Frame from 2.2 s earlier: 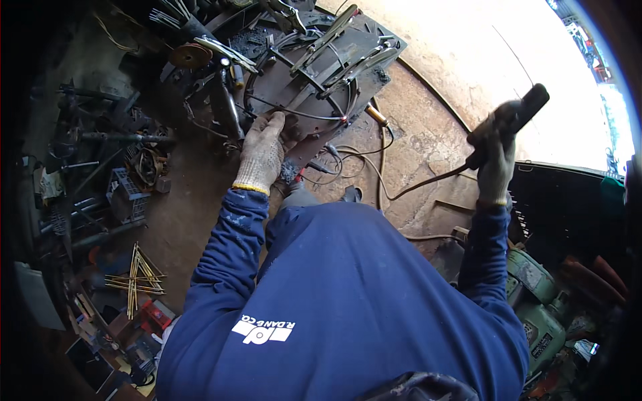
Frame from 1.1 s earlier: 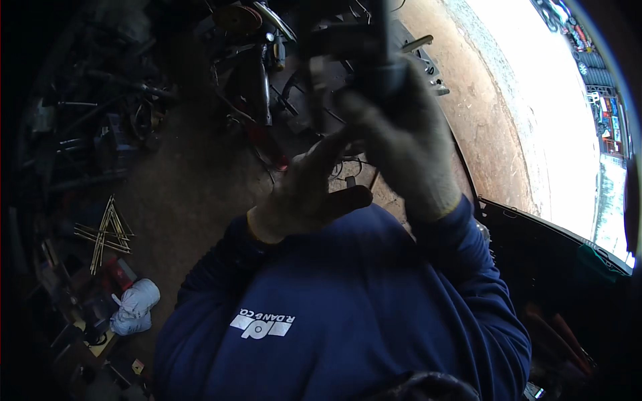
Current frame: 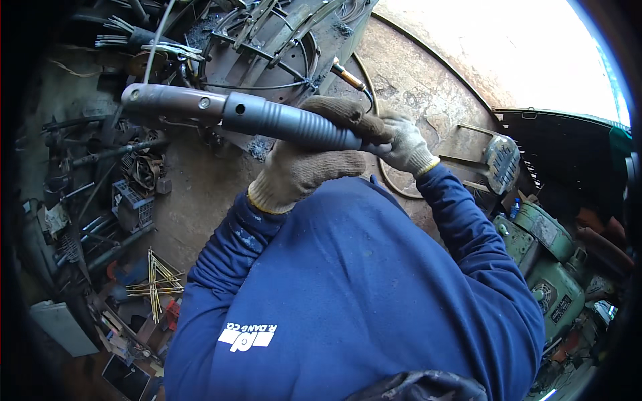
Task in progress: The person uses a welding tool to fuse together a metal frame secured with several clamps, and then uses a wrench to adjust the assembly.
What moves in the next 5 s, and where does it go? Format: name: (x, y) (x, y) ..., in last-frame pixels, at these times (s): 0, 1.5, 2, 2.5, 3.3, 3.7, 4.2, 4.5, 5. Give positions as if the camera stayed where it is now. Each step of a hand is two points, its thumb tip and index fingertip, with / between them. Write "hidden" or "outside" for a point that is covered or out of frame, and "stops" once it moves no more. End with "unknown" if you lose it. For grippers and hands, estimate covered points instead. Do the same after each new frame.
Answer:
welding electrode holder with rod: (241, 112) (161, 187) (162, 186) (173, 207) (172, 183) (174, 183) (176, 180) stops
left hand: (355, 168)/(349, 112) (192, 204)/(193, 188) (193, 212)/(193, 191) (197, 236)/(198, 212) (195, 209)/(190, 189) (198, 207)/(194, 188) stops
right hand: (368, 152)/(365, 131) (245, 78)/(246, 30) (227, 83)/(243, 29) (232, 74)/(246, 25) (235, 73)/(255, 19) (230, 77)/(254, 21) (226, 78)/(252, 22) (230, 76)/(255, 21) (231, 75)/(256, 24)

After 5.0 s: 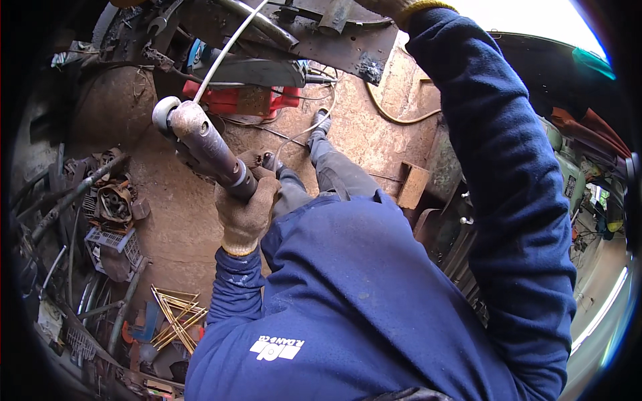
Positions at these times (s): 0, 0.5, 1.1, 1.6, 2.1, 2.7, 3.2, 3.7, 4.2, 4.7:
welding electrode holder with rod: (214, 152) (209, 152) (203, 170) (199, 169) (200, 177) (210, 170) (212, 162) (219, 144) (224, 135) (225, 133)
left hand: (265, 178)/(249, 153) (267, 175)/(248, 150) (264, 190)/(243, 165) (260, 190)/(243, 171) (260, 199)/(244, 178) (265, 197)/(246, 172) (270, 189)/(251, 163) (273, 178)/(257, 158) (277, 169)/(263, 157) (273, 170)/(259, 148)

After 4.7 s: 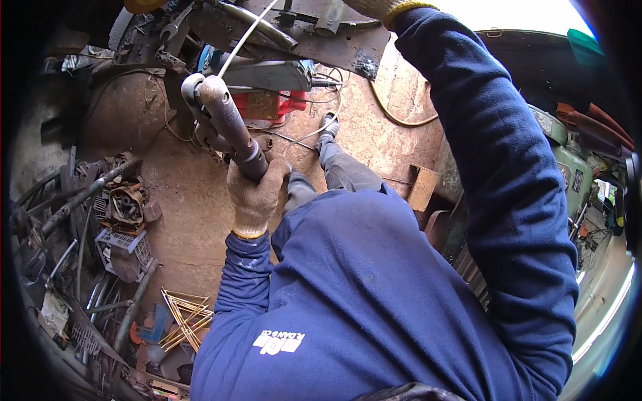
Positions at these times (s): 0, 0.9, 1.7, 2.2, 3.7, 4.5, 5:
welding electrode holder with rod: (233, 128) (234, 142) (240, 137) (241, 133) (247, 140) (253, 138) (246, 139)

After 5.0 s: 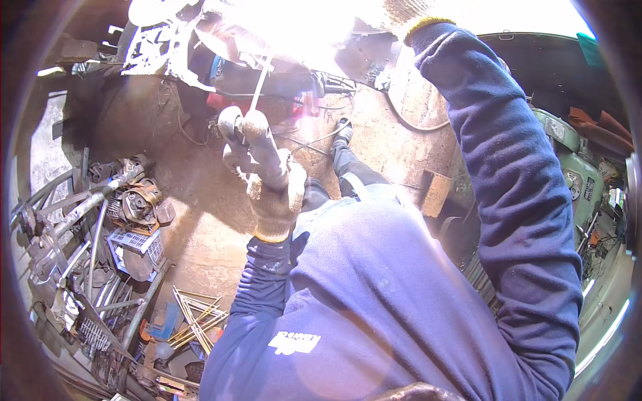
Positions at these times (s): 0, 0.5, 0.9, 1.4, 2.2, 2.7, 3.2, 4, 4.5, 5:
welding electrode holder with rod: (264, 148) (258, 152) (268, 149) (270, 147) (252, 162) (270, 147) (272, 146) (257, 158) (271, 151) (275, 146)
left hand: (299, 170)/(287, 153) (293, 171)/(281, 155) (302, 170)/(289, 162) (299, 170)/(287, 155) (290, 174)/(281, 159) (299, 169)/(286, 157) (298, 168)/(286, 153) (304, 179)/(299, 162) (297, 169)/(284, 155) (297, 166)/(286, 152)

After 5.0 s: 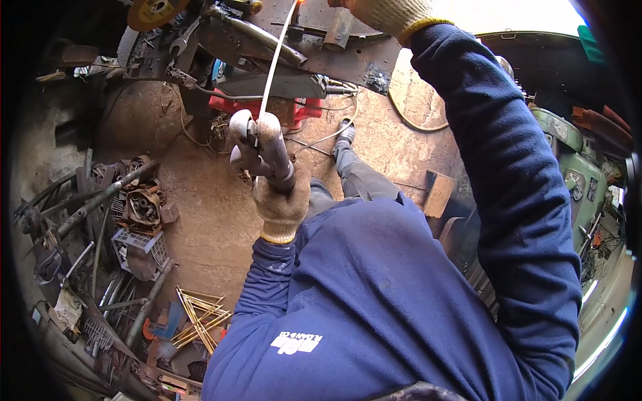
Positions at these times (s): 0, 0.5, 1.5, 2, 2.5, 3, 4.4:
welding electrode holder with rod: (272, 150) (272, 149) (270, 151) (270, 149) (258, 157) (245, 170) hidden
left hand: (295, 169)/(283, 156) (297, 170)/(285, 157) (298, 170)/(288, 157) (296, 169)/(282, 155) (287, 175)/(273, 162) (282, 190)/(264, 176) (371, 143)/(352, 138)
right hand: outside outside outside outside (349, 2)/(344, 3) (335, 10)/outside unknown

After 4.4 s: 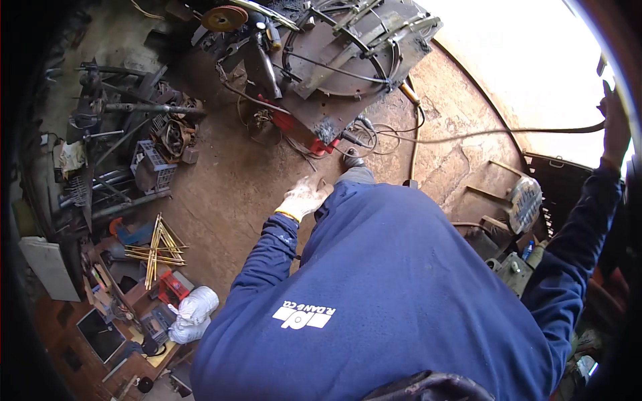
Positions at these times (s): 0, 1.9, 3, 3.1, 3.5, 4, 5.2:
steel locking pliers: (401, 35) (401, 35) (389, 47) (388, 47) (384, 32) (383, 32) (400, 31)
left hand: (329, 188)/(322, 177) (358, 146)/(347, 145) (347, 111)/(342, 102) (347, 111)/(342, 101) (364, 94)/(360, 82) (346, 95)/(338, 86) (351, 166)/(348, 162)
right hand: (592, 97)/(594, 89) outside (404, 47)/(401, 34) (407, 48)/(403, 35) (402, 32)/(395, 20) (408, 40)/(385, 28) (405, 32)/(410, 38)

